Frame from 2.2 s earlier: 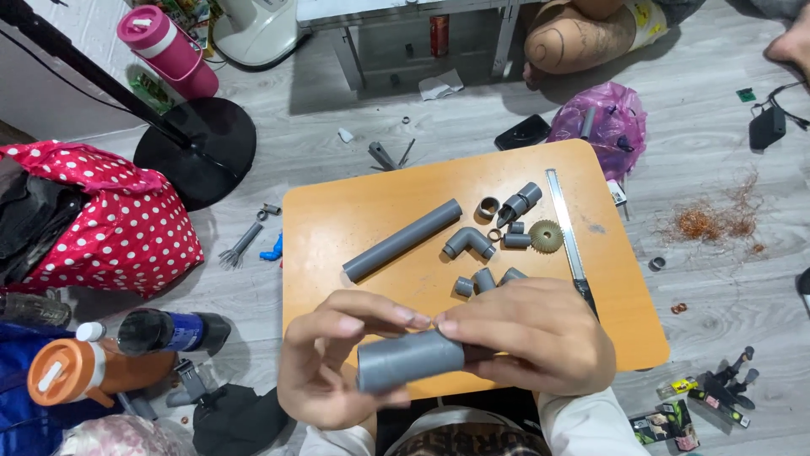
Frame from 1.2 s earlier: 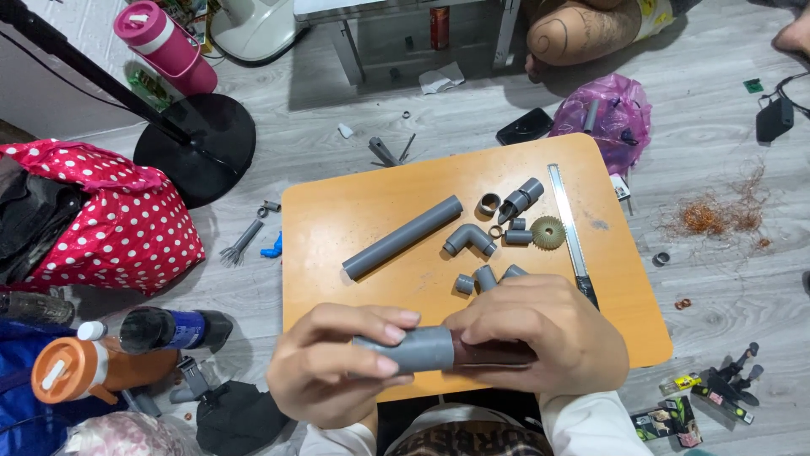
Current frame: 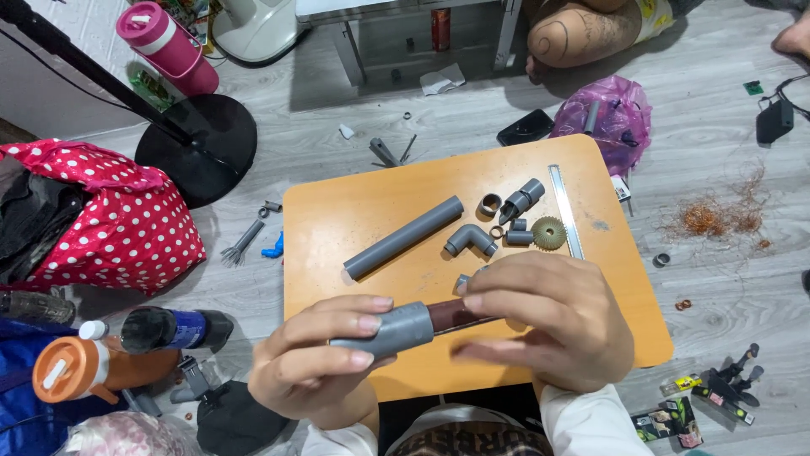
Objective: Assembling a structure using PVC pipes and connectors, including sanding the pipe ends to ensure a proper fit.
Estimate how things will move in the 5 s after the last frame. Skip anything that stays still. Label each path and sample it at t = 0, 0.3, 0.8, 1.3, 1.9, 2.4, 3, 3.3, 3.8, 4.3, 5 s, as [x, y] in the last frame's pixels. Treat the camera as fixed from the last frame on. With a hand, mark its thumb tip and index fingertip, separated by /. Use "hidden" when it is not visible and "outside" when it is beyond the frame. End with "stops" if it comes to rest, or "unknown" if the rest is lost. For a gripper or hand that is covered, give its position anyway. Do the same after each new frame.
short gray PVC pipe sleeve: [386, 333] [390, 327] [395, 321] [393, 328] [391, 340] [395, 327] [400, 340] [402, 342] [405, 317] [394, 323] [359, 323]
rolled brown sandpaper: [466, 312] [469, 305] [464, 301] [472, 310] [473, 317] [476, 311] [468, 326] [461, 333] [490, 326] [491, 324] [466, 313]
left hand: [388, 365]/[357, 353] [393, 359]/[366, 347] [399, 354]/[373, 341] [394, 361]/[367, 350] [395, 374]/[366, 361] [408, 353]/[388, 330] [424, 365]/[417, 323] [426, 365]/[421, 328] [425, 335]/[441, 313] [412, 339]/[419, 320] [385, 342]/[379, 309]
right hand: [457, 357]/[471, 303] [461, 367]/[448, 261] [467, 320]/[468, 288] [459, 335]/[466, 297] [447, 363]/[458, 291] [459, 332]/[463, 293] [453, 343]/[450, 317] [460, 340]/[452, 321] [458, 356]/[480, 314] [488, 329]/[497, 320] [478, 333]/[477, 285]

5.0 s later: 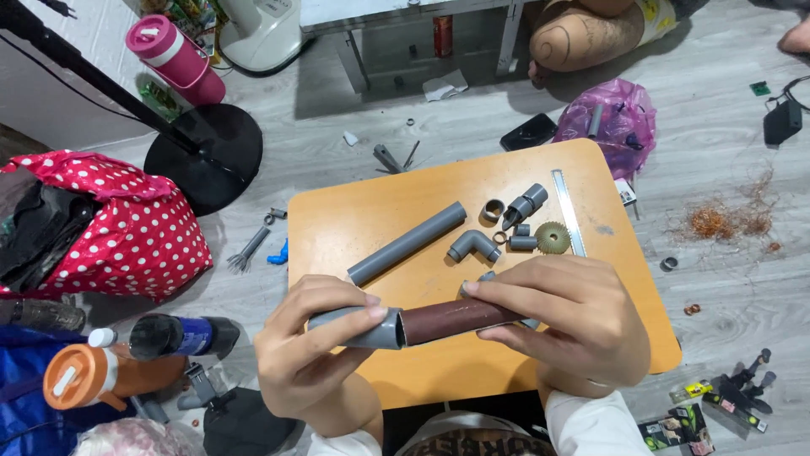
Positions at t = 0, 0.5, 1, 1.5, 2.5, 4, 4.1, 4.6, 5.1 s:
short gray PVC pipe sleeve: [359, 328] [373, 338] [406, 328] [408, 316] [417, 299] [382, 286] [387, 295] [391, 302] [410, 304]
rolled brown sandpaper: [466, 317] [472, 308] [466, 318] [476, 317] [482, 301] [439, 315] [439, 321] [442, 312] [432, 326]
left hand: [386, 347]/[379, 314] [401, 358]/[402, 309] [440, 360]/[426, 304] [436, 332]/[449, 313] [435, 347]/[418, 319] [387, 312]/[374, 278] [385, 326]/[381, 286] [395, 333]/[380, 290] [417, 349]/[392, 295]
right hand: [479, 337]/[476, 289] [488, 320]/[472, 294] [457, 332]/[444, 299] [455, 330]/[457, 303] [471, 309]/[464, 275] [470, 335]/[447, 316] [472, 338]/[450, 321] [499, 337]/[455, 303] [485, 339]/[441, 315]

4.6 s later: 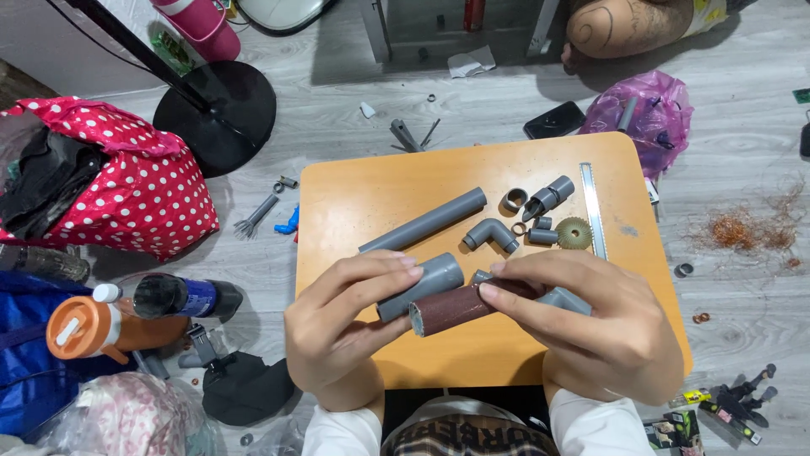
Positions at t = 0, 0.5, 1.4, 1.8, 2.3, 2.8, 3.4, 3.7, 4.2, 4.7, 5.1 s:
short gray PVC pipe sleeve: [421, 288] [439, 291] [447, 287] [447, 284] [445, 279] [440, 278] [418, 271] [404, 280] [407, 285] [418, 279] [422, 271]
rolled brown sandpaper: [473, 303] [462, 316] [453, 317] [452, 315] [449, 317] [444, 316] [479, 279] [522, 233] [473, 297] [460, 304] [461, 302]
left hand: [422, 320]/[412, 275] [443, 338]/[421, 280] [445, 317]/[435, 283] [442, 315]/[437, 284] [441, 316]/[435, 284] [438, 318]/[428, 286] [423, 292]/[398, 272] [425, 300]/[376, 279] [424, 308]/[374, 279] [428, 301]/[387, 286] [432, 314]/[392, 287]
right hand: [532, 332]/[491, 295] [516, 334]/[474, 305] [493, 336]/[461, 305] [496, 332]/[464, 305] [486, 327]/[461, 301] [479, 324]/[457, 298] [509, 295]/[495, 265] [539, 259]/[534, 218] [500, 324]/[493, 280] [485, 333]/[480, 284] [488, 329]/[480, 285]

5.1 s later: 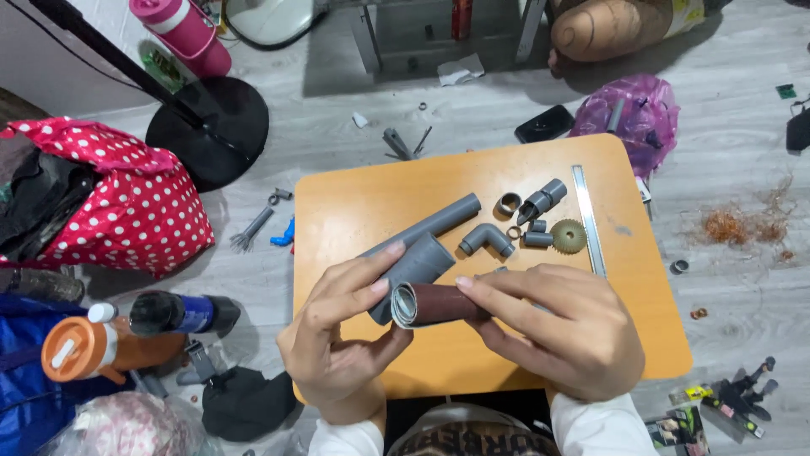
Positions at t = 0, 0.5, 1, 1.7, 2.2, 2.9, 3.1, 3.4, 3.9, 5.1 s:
short gray PVC pipe sleeve: [410, 272] [401, 267] [405, 256] [413, 254] [406, 288] [413, 273] [413, 281] [418, 278] [407, 283] [410, 297]
rolled brown sandpaper: [451, 303] [458, 269] [444, 274] [431, 313] [475, 244] [442, 320] [458, 293] [467, 251] [447, 300] [458, 318]
left hand: [423, 316]/[380, 290] [414, 293]/[375, 276] [416, 282]/[348, 246] [397, 307]/[321, 238] [418, 309]/[380, 272] [424, 305]/[386, 262] [413, 320]/[388, 279] [416, 314]/[395, 267] [400, 329]/[383, 281] [409, 331]/[388, 290]
right hand: [478, 329]/[468, 286] [483, 296]/[480, 253] [465, 299]/[463, 259] [452, 325]/[439, 288] [486, 266]/[496, 225] [466, 325]/[471, 293] [482, 305]/[480, 267] [486, 278]/[479, 229] [439, 320]/[432, 231] [455, 339]/[436, 253]

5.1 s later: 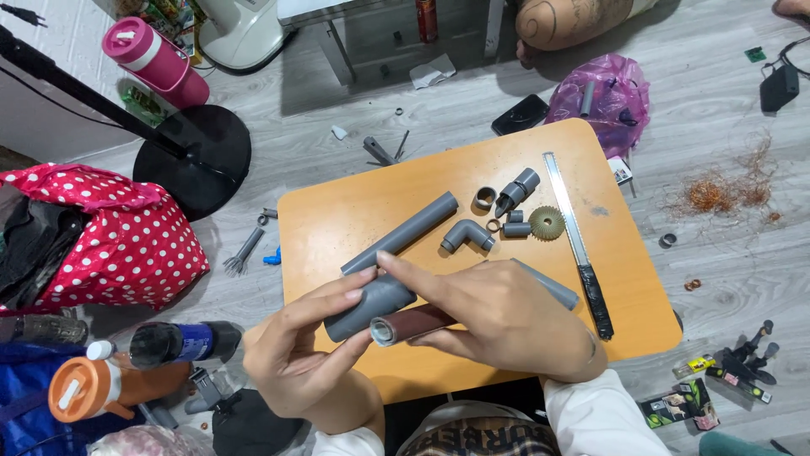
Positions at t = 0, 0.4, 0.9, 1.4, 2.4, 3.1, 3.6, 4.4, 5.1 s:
short gray PVC pipe sleeve: [373, 305] [371, 307] [372, 288] [375, 287] [401, 312] [413, 315] [414, 323] [418, 319] [447, 330]
rolled brown sandpaper: [418, 322] [419, 320] [481, 257] [427, 286] [446, 312] [451, 315] [485, 321] [461, 314] [457, 341]
left hand: [377, 339]/[348, 301] [386, 338]/[352, 302] [389, 320]/[355, 281] [397, 313]/[357, 288] [417, 348]/[381, 311] [422, 350]/[400, 312] [423, 365]/[408, 311] [403, 349]/[416, 305] [454, 350]/[452, 313]
right hand: [420, 342]/[388, 260] [410, 325]/[382, 278] [485, 277]/[458, 233] [406, 300]/[388, 235] [435, 341]/[395, 255] [423, 356]/[403, 264] [473, 355]/[423, 298] [447, 339]/[419, 280] [430, 381]/[422, 312]

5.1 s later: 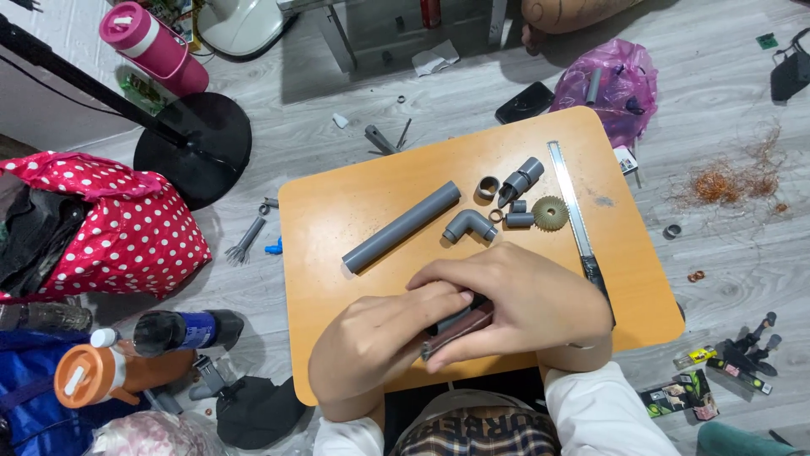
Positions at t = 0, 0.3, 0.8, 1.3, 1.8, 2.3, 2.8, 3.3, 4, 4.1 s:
short gray PVC pipe sleeve: [449, 319] [451, 324] [418, 311] [405, 310] [399, 314] [409, 318] stops
rolled brown sandpaper: [459, 331] [487, 319] [501, 259] [484, 287] [513, 266] [497, 298] stops
left hand: [457, 340]/[455, 302] [431, 347]/[451, 318] [404, 340]/[412, 303] [398, 335]/[397, 301] [381, 341]/[390, 305] [393, 340]/[403, 308] [393, 344]/[398, 307] [392, 346]/[399, 310] [402, 341]/[401, 311] [426, 337]/[399, 308]
right hand: [432, 371]/[424, 302] [473, 354]/[429, 305] [482, 286]/[481, 253] [471, 319]/[468, 280] [485, 292]/[502, 273] [470, 325]/[494, 303] [474, 328]/[495, 302] [473, 325]/[494, 299] [473, 327]/[488, 305] [471, 325]/[451, 271]

